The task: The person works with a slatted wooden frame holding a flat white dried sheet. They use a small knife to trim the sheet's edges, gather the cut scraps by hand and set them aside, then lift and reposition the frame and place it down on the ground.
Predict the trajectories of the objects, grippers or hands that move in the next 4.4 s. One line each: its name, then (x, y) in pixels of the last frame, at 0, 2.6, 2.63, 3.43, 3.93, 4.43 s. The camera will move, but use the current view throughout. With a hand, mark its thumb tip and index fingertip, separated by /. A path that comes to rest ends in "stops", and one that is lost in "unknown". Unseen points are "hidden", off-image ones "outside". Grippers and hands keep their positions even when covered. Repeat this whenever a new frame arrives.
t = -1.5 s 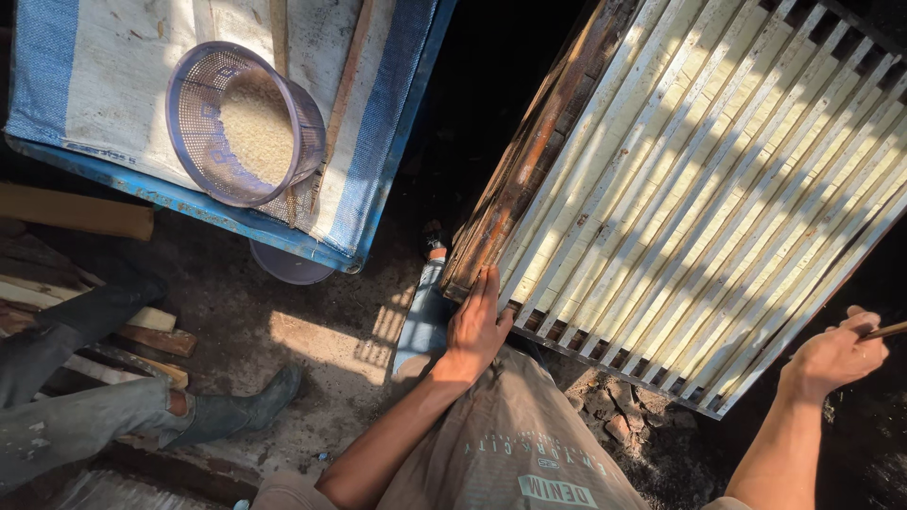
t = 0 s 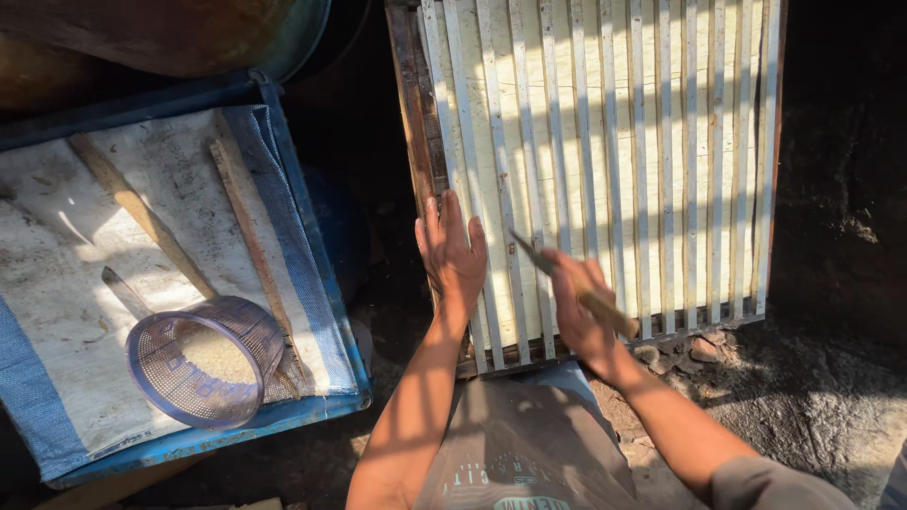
small wooden-handled knife: (574, 285) (629, 41) (622, 23) (641, 33) (672, 372) (637, 88)
left hand: (478, 220)/(450, 192) (470, 230)/(433, 193) (469, 231)/(432, 193) (460, 235)/(426, 198) (457, 240)/(425, 202) (449, 239)/(416, 202)
right hand: (553, 259)/(541, 241) (614, 42)/(610, 22) (607, 2)/outside (627, 12)/outside (652, 348)/(636, 334) (628, 73)/(618, 62)

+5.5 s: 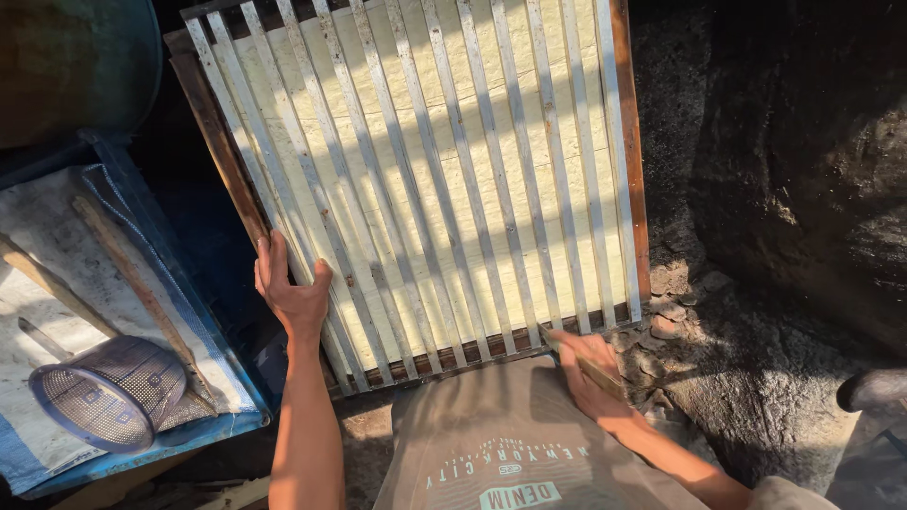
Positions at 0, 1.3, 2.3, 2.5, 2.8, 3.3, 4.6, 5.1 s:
slatted metal cutting grid: (432, 177) (432, 177) (432, 177) (432, 177) (432, 177) (450, 184) (277, 277) (271, 245)
small wooden-handled knife: (588, 368) outside (624, 236) (634, 277) (649, 336) hidden (173, 330) (146, 294)
left hand: (321, 266)/(278, 234) (308, 263)/(266, 232) (302, 262)/(260, 231) (304, 264)/(261, 233) (302, 264)/(257, 232) (291, 275)/(257, 252) (351, 345)/(356, 357) (363, 293)/(374, 293)
right hand: (564, 347)/(552, 333) outside unknown

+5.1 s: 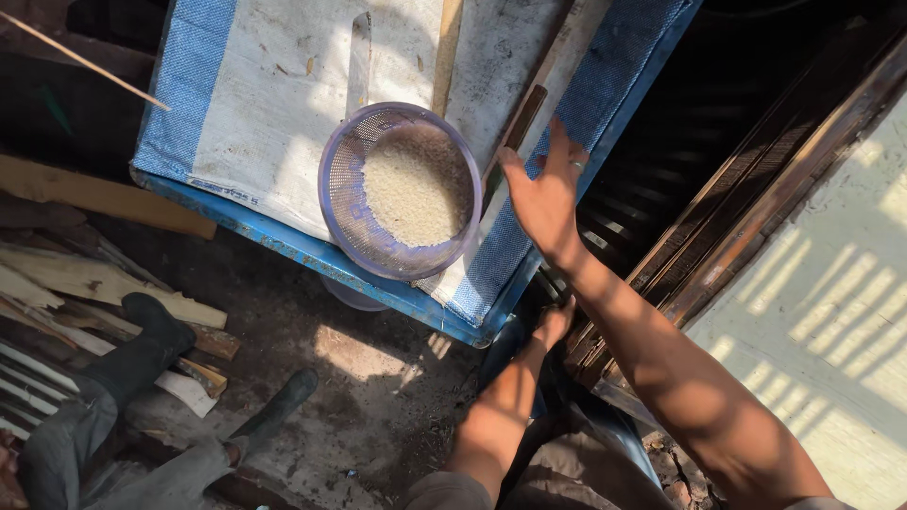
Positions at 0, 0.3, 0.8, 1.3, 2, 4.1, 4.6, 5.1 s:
slatted metal cutting grid: (624, 198) (607, 253) stops
purple plastic sieve basket: (400, 191) (406, 183) (710, 335) outside outside hidden hidden outside
left hand: (577, 288)/(563, 289) (538, 328)/(541, 298) (592, 339)/(581, 313) (833, 417)/(808, 374) (621, 340)/(624, 309) (623, 369)/(612, 311) (638, 393)/(622, 340) (630, 458)/(606, 441)
right hand: (497, 162)/(529, 125) (463, 200)/(466, 177) (774, 290)/(765, 252) outside outside unknown

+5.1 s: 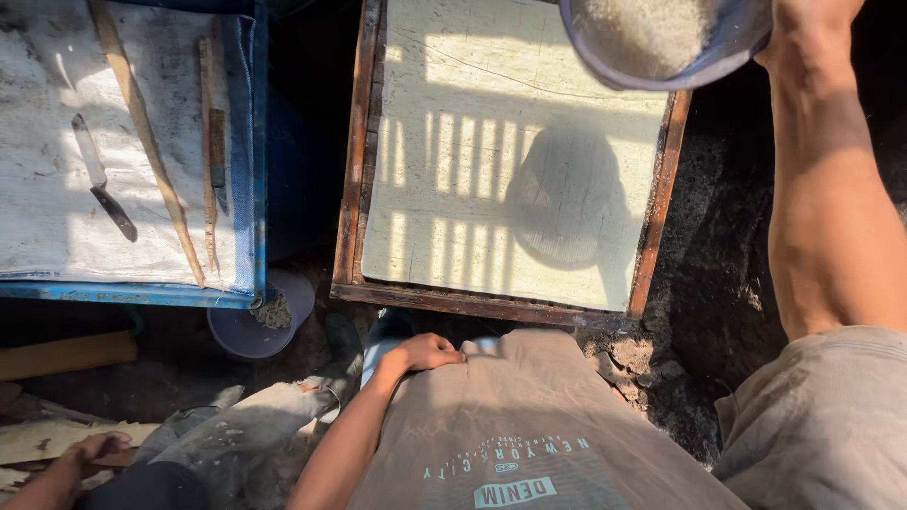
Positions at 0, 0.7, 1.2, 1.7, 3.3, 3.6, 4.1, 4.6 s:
purple plastic sieve basket: (666, 31) outside outside outside hidden hidden hidden hidden
left hand: (458, 357)/(451, 358) (408, 333)/(404, 323) (282, 369)/(286, 363) (336, 396)/(337, 387) outside outside outside outside

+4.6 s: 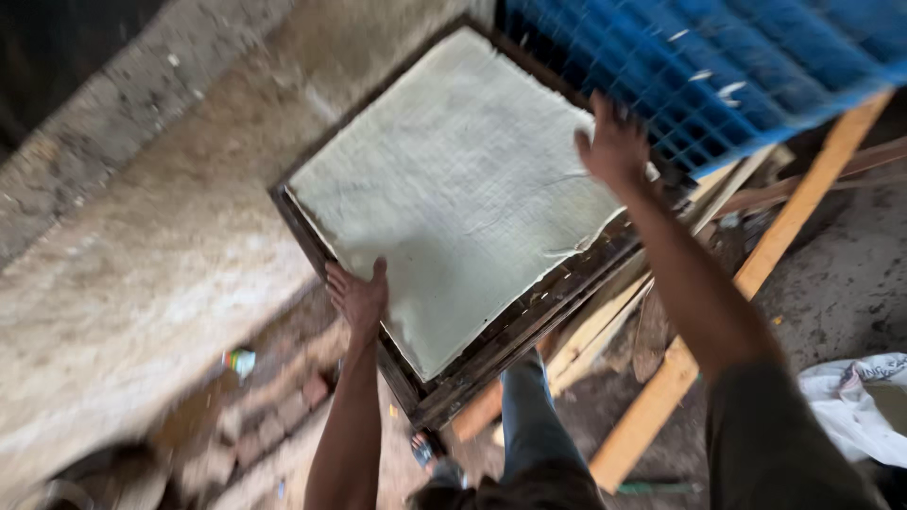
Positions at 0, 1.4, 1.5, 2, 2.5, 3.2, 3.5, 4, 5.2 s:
wooden frame with white sheet: (468, 213) (473, 240) (462, 267) outside outside outside outside outside outside
left hand: (385, 254)/(322, 259) (313, 342)/(339, 320) (313, 371)/(338, 352) outside outside outside outside outside outside
right hand: (570, 134)/(590, 90) (630, 140)/(659, 146) (620, 169)/(647, 168) outside/(374, 477) outside outside outside outside outside

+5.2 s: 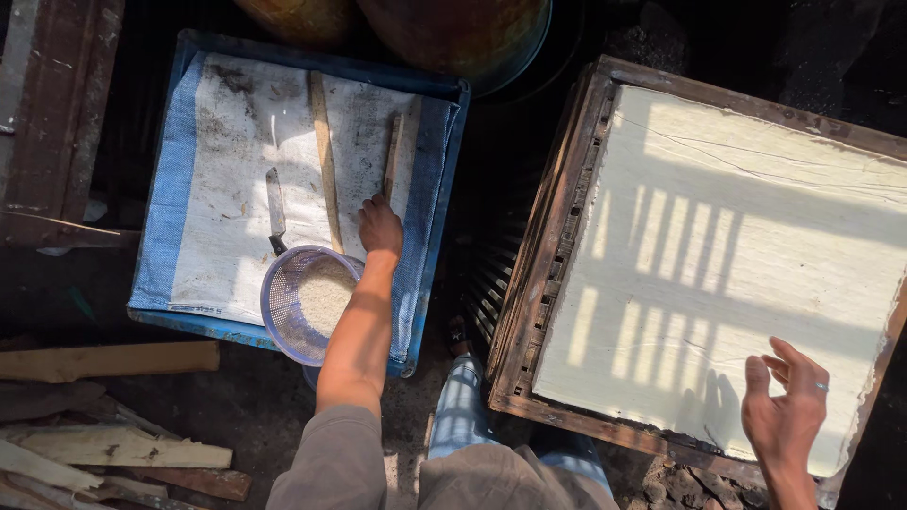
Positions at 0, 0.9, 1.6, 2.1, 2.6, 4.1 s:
small wooden-handled knife: (390, 173) (874, 224) (864, 206) (756, 175) (611, 133) (787, 424)
left hand: (389, 207)/(379, 196) (759, 204)/(792, 170) (869, 173)/(873, 169) (759, 143)/(762, 138) (612, 97)/(618, 92) (748, 225)/(760, 217)
right hand: (755, 360)/(775, 349) (832, 242)/(845, 224) (824, 227)/(848, 207) (726, 200)/(744, 177) (596, 161)/(611, 131) (798, 464)/(784, 419)

